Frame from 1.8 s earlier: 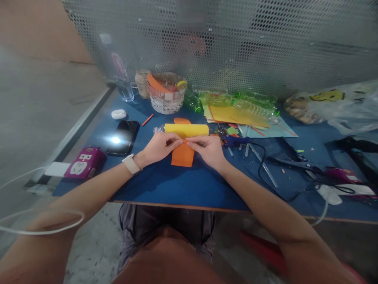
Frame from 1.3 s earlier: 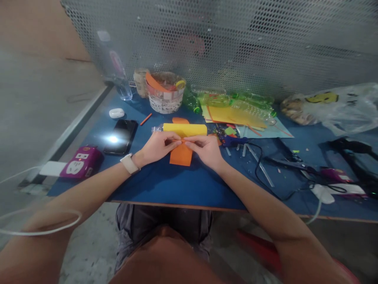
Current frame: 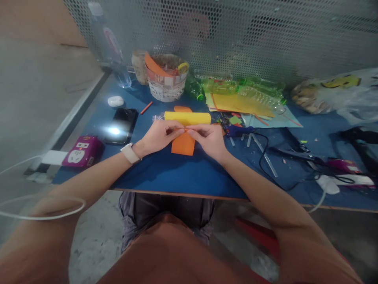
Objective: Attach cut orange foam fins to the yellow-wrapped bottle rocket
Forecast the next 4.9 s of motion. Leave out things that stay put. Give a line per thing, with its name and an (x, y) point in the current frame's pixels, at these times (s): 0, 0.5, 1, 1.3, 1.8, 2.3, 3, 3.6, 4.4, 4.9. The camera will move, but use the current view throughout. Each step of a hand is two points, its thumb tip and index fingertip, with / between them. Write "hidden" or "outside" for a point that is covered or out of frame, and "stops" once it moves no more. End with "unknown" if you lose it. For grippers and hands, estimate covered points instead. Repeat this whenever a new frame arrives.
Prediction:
orange paper strip: (184, 142) (184, 141) (184, 141) (184, 140) (184, 139) (184, 139) (184, 138) (185, 136) stops

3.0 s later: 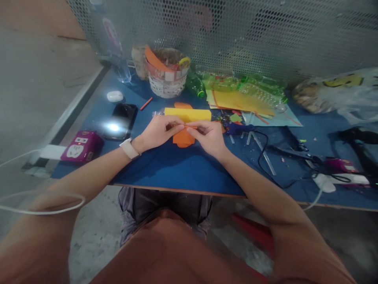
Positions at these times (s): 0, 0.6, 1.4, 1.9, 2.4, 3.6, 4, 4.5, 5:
left hand: (183, 126)/(183, 129) (183, 128)/(183, 129) (183, 127)/(182, 131) (183, 127)/(182, 131) (182, 126)/(181, 131) (185, 132)/(183, 132) (184, 133)/(184, 132) (182, 135)/(185, 133) (184, 137)/(187, 131)
right hand: (185, 129)/(184, 126) (185, 129)/(185, 125) (186, 128)/(185, 126) (186, 128)/(185, 127) (186, 128)/(185, 126) (184, 134)/(184, 134) stops

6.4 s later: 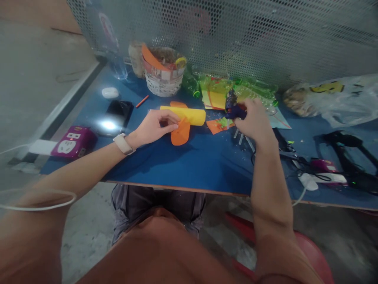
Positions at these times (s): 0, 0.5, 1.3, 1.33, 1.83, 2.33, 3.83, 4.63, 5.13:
orange paper strip: (180, 124) (179, 119) (176, 115) (176, 115) (177, 116) stops
dark blue hot glue gun: (235, 108) (226, 114) (205, 127) (205, 127) (203, 127) (203, 128) (204, 125) (207, 120) (210, 119)
left hand: (178, 127)/(179, 124) (178, 123)/(176, 119) (177, 119)/(174, 114) (177, 119)/(174, 114) (177, 120)/(174, 116) (176, 120)/(174, 116) (179, 122)/(175, 117) stops

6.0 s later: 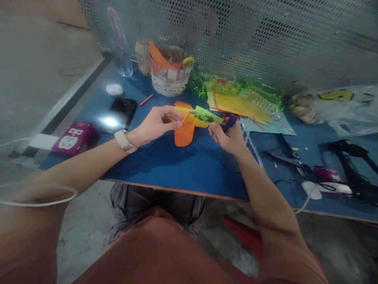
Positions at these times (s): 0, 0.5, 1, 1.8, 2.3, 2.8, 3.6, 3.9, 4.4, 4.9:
orange paper strip: (184, 119) (184, 118) (183, 116) (183, 121) (184, 125) (186, 127) stops
dark blue hot glue gun: (220, 119) (220, 117) (234, 126) (237, 135) stops
left hand: (186, 126)/(181, 121) (185, 125)/(181, 120) (185, 123)/(182, 117) (187, 124)/(181, 121) (188, 130)/(185, 125) (190, 132)/(188, 129) (191, 140)/(194, 131) (190, 137)/(196, 131) (191, 139)/(195, 131) (189, 136)/(192, 129)
right hand: (210, 121)/(212, 135) (211, 119)/(213, 134) (235, 135)/(232, 125) (182, 141)/(188, 129) (188, 133)/(193, 131) (191, 132)/(192, 131) (194, 130)/(194, 131) (195, 129)/(194, 130) (195, 130)/(197, 132) (196, 130)/(197, 132)

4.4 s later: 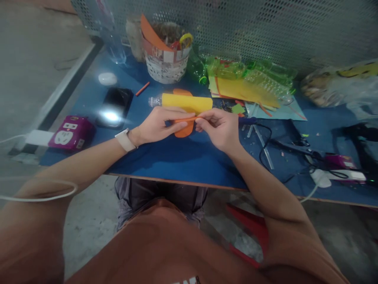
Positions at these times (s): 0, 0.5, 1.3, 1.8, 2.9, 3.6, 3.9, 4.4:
left hand: (190, 129)/(196, 120) (188, 126)/(192, 118) (186, 129)/(194, 122) (185, 132)/(197, 121) (189, 124)/(190, 120) (188, 122)/(187, 119) stops

